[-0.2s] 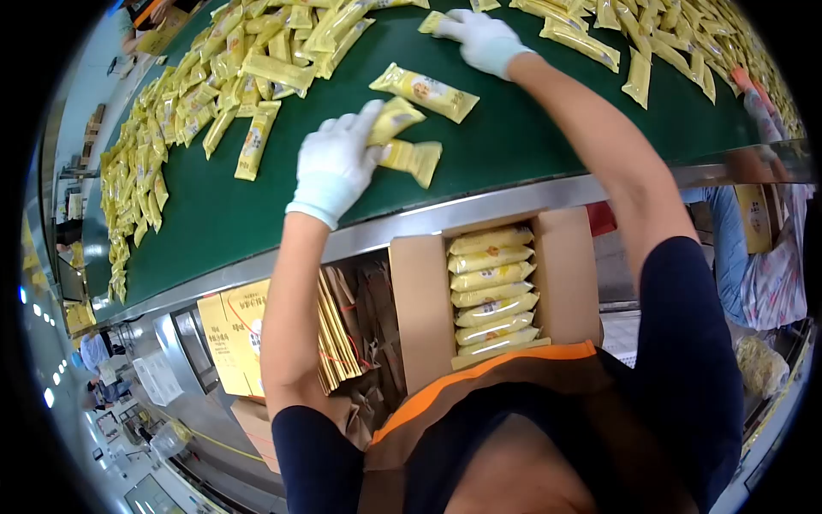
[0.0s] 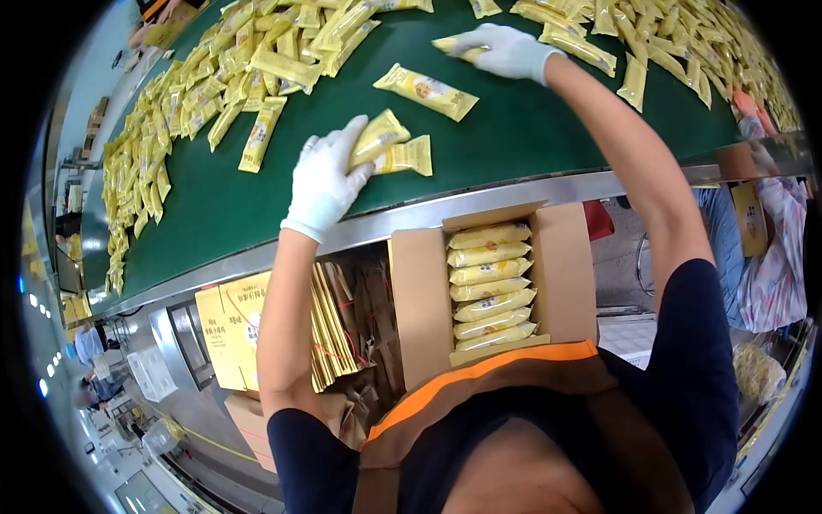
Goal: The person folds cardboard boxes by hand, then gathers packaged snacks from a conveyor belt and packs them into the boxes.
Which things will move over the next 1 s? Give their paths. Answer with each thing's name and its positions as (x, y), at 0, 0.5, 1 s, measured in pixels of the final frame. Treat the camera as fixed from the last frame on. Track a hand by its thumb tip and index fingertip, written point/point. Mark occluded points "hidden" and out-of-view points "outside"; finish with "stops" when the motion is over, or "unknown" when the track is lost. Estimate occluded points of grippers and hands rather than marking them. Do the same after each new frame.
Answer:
bunch of yellow snack packets: (383, 146) (362, 166) (369, 177)
yellow snack packet: (465, 49) (453, 83) (468, 120)
yellow snack packet: (426, 91) (456, 89) (471, 132)
left hand: (369, 167)/(366, 118) (362, 189)/(346, 147) (370, 197)/(342, 153)
right hand: (470, 62)/(447, 53) (454, 91)/(455, 68) (469, 137)/(458, 95)

